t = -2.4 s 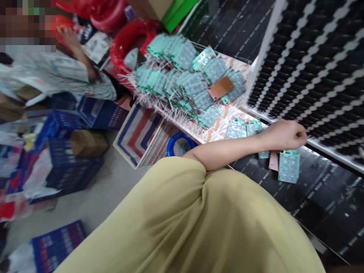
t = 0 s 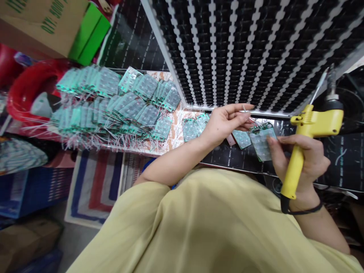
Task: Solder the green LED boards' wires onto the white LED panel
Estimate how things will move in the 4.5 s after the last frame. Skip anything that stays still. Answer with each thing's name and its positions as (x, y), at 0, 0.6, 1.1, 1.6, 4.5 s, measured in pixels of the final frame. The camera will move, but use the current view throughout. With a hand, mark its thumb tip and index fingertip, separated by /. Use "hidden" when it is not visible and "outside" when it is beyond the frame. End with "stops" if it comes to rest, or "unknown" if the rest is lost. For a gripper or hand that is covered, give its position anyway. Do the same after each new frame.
yellow soldering gun: (304, 140) (310, 140) (299, 143) (339, 139) (298, 141)
green LED board with wires: (264, 143) (269, 145) (265, 146) (266, 144) (252, 136)
left hand: (257, 111)/(254, 107) (256, 140)/(260, 138) (272, 110)/(265, 117) (277, 131)/(272, 133) (248, 112)/(249, 116)
right hand: (266, 140)/(281, 141) (272, 139)/(286, 140) (266, 145)/(278, 143) (292, 148)/(309, 138) (283, 142)/(293, 146)

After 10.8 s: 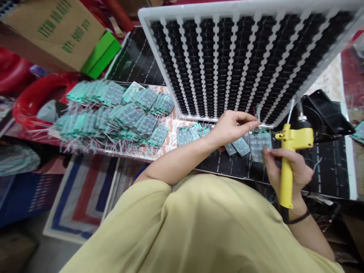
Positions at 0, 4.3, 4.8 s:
green LED board with wires: (260, 146) (245, 150) (245, 150)
left hand: (264, 124)/(261, 128) (208, 109)/(214, 110) (158, 109)/(157, 102)

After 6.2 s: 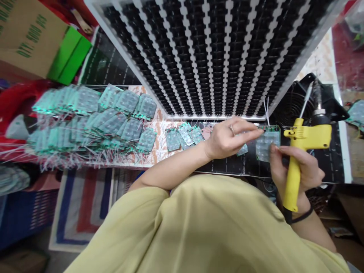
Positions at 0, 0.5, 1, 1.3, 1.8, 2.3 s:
yellow soldering gun: (299, 149) (294, 155) (311, 155) (292, 147) (295, 147) (297, 149)
green LED board with wires: (267, 145) (258, 151) (248, 143) stops
left hand: (252, 131)/(257, 130) (266, 134)/(253, 138) (245, 120)/(246, 122) stops
right hand: (269, 148)/(280, 148) (269, 162)/(275, 158) (299, 154)/(324, 136) (277, 146)/(290, 147) (280, 146)/(292, 147) (280, 150)/(293, 145)

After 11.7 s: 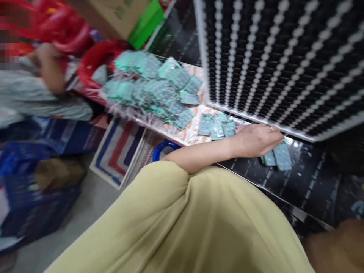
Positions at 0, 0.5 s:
left hand: (277, 141)/(276, 139) (186, 104)/(189, 103)

